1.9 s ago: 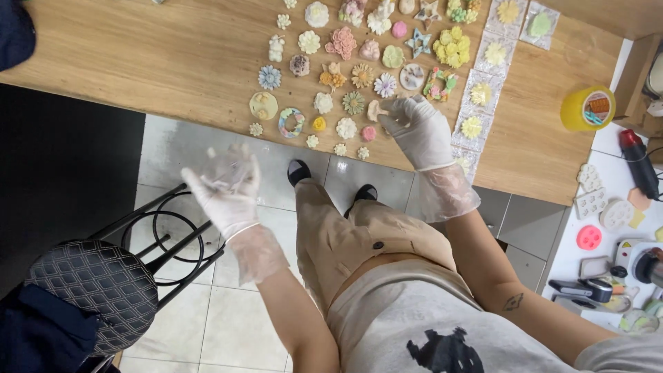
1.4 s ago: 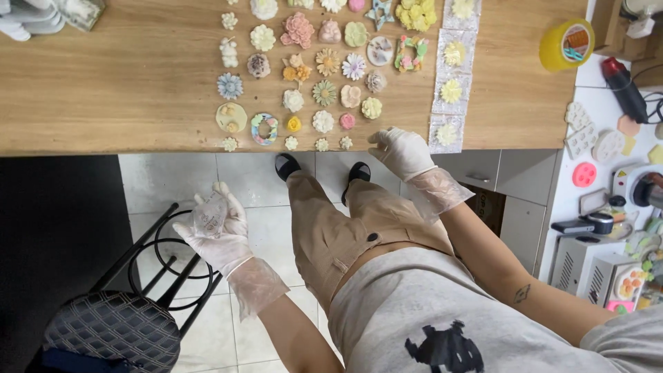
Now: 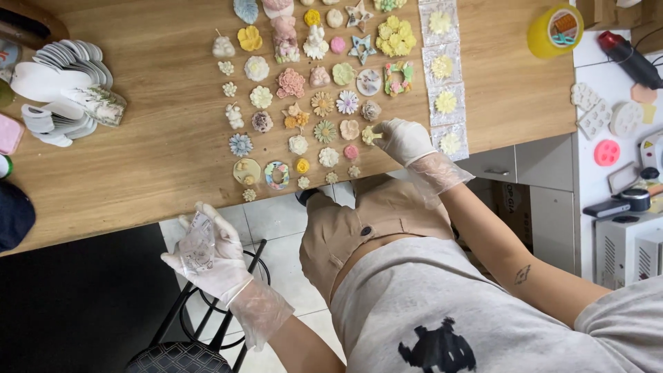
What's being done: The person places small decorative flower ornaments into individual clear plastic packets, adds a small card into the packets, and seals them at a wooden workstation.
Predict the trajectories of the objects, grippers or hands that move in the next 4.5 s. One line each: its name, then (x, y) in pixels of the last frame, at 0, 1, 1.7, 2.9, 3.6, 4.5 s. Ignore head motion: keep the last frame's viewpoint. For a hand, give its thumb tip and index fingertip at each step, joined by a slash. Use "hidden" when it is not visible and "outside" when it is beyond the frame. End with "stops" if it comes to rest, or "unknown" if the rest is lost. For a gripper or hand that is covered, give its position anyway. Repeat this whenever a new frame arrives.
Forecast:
orange daisy ornament: (322, 104) (322, 104) (315, 102) (345, 115) (352, 187) (320, 174)
clear plastic packet with printed card: (198, 245) (208, 326) (213, 311) (233, 233) (281, 160) (279, 152)
left hand: (163, 257)/(183, 218) (183, 359)/(180, 306) (181, 343)/(189, 289) (203, 245)/(212, 212) (245, 163)/(265, 140) (246, 164)/(253, 130)
right hand: (372, 142)/(376, 132) (322, 97)/(309, 84) (324, 103)/(311, 88) (334, 137)/(331, 112) (341, 198)/(325, 161) (316, 184)/(302, 150)

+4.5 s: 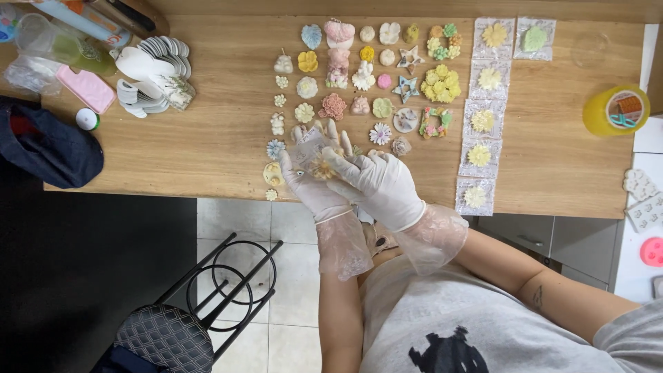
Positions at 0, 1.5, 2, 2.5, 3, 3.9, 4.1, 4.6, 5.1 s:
orange daisy ornament: (323, 167) (346, 194) hidden hidden hidden hidden hidden (364, 181) (382, 182)
clear plastic packet with printed card: (311, 151) (341, 201) (356, 190) (369, 200) (381, 207) (359, 206) (356, 183) (357, 172) (376, 182)
left hand: (281, 154)/(295, 129) (294, 190)/(332, 145) (347, 229)/(335, 174) (338, 192)/(343, 179) (338, 192)/(351, 190) (340, 189)/(352, 184) (334, 176)/(345, 170) (347, 164)/(367, 159) (369, 177)/(388, 172)
right hand: (334, 185)/(328, 152) (388, 202)/(372, 195) (387, 179)/(386, 167) (391, 164)/(382, 151) (393, 172)/(388, 169) (380, 190)/(389, 181) (375, 173)/(385, 165) (352, 210)/(362, 178) (397, 167)/(404, 167)

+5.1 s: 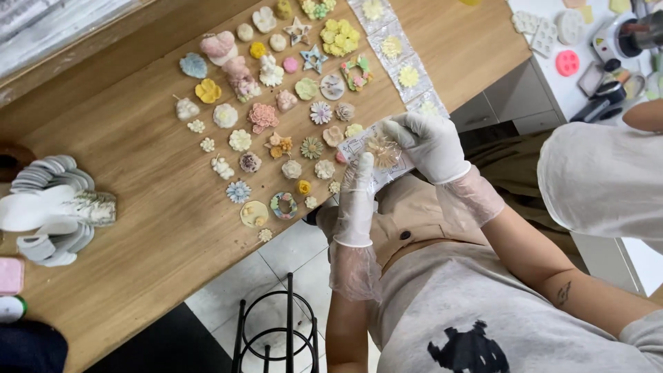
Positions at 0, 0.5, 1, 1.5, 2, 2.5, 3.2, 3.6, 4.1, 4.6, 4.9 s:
orange daisy ornament: (382, 151) (448, 106) (433, 13) outside outside outside stops
clear plastic packet with printed card: (377, 155) (447, 107) (432, 16) outside outside outside stops
left hand: (363, 156)/(371, 142) (440, 132)/(426, 110) (438, 146)/(395, 148) (420, 186)/(391, 197) (424, 175)/(393, 182) (425, 169)/(399, 173) (418, 173)/(394, 175) (394, 179)/(376, 177) (310, 212)/(302, 204) (253, 222)/(250, 213) (235, 220)/(222, 208)
right hand: (386, 129)/(389, 125) (426, 97)/(428, 103) (431, 19)/(421, 22) (426, 12)/outside (402, 20)/outside (429, 75)/(421, 59) (449, 122)/(432, 107) (434, 92)/(427, 78) (383, 133)/(369, 123) unknown

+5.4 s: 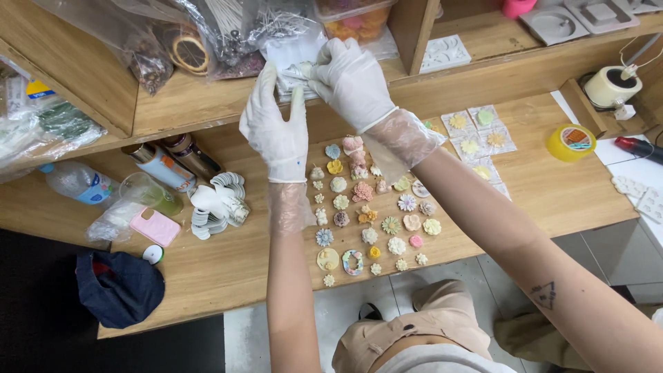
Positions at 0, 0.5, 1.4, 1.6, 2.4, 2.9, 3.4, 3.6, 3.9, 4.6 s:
clear plastic packet with printed card: (293, 60) (300, 57) (369, 186) (381, 211) (398, 242) (389, 255) (388, 242) (401, 224) (403, 212) (399, 211)
left hand: (301, 90)/(271, 67) (300, 88)/(280, 73) (373, 186)/(371, 164) (393, 212)/(399, 198) (382, 247)/(392, 237) (375, 243)/(383, 237) (378, 232)/(357, 207) (420, 243)/(371, 209) (404, 236)/(346, 220) (403, 219)/(367, 191)
right hand: (313, 86)/(318, 78) (321, 76)/(321, 69) (422, 186)/(428, 172) (398, 217)/(391, 189) (433, 222)/(429, 222) (423, 241)/(412, 207) (421, 245)/(428, 238) (423, 235)/(431, 229) (413, 235)/(424, 230) (407, 246)/(409, 234)

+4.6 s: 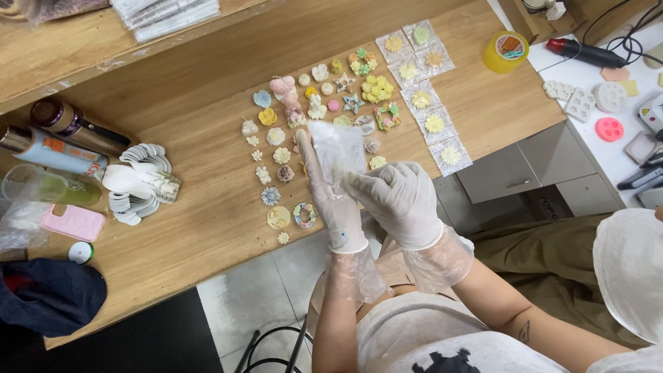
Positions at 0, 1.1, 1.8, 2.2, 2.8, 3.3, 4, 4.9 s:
clear plastic packet with printed card: (338, 153) (322, 149) (321, 181) (321, 194) (293, 212) (245, 272) (286, 243) (275, 204)
green daisy ornament: (334, 165) (334, 165) (334, 165) (334, 165) (334, 165) (334, 165) (338, 173) (352, 181)
left hand: (344, 161)/(298, 133) (311, 140)/(287, 117) (340, 181)/(293, 161) (286, 175)/(315, 171) (259, 199)/(284, 190) (217, 268)/(244, 250) (255, 242)/(280, 213) (232, 227)/(227, 187)
right hand: (351, 191)/(352, 179) (340, 156)/(340, 137) (337, 170)/(340, 165) (332, 178)/(336, 174) (333, 181)/(332, 159) (375, 207)/(376, 199) (346, 182)/(326, 171) (359, 182)/(344, 180)

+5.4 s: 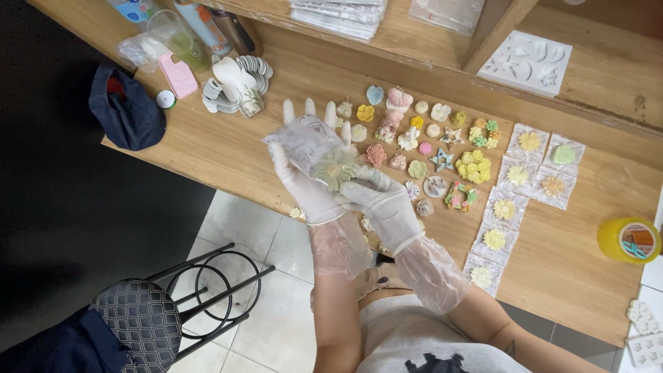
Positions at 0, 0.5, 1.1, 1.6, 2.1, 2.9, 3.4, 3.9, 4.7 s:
clear plastic packet with printed card: (308, 147) (317, 154) (346, 155) (351, 158) (370, 192) (368, 179) (375, 195) (378, 200) (382, 152)
green daisy ornament: (336, 169) (331, 168) (339, 157) (337, 154) (357, 183) hidden hidden hidden hidden
left hand: (267, 143)/(284, 103) (277, 152)/(298, 112) (308, 147)/(328, 117) (312, 145)/(335, 119) (342, 171)/(365, 158) (344, 176)/(348, 172) (342, 182)/(347, 178) (353, 181)/(355, 174) (346, 168)/(337, 147)
right hand: (351, 187)/(348, 175) (344, 183)/(355, 174) (358, 162)/(376, 155) (393, 179)/(413, 132) (381, 214)/(366, 169) (385, 176)/(378, 165) (396, 166)/(391, 162) (398, 174)/(396, 174) (397, 154)/(398, 149)

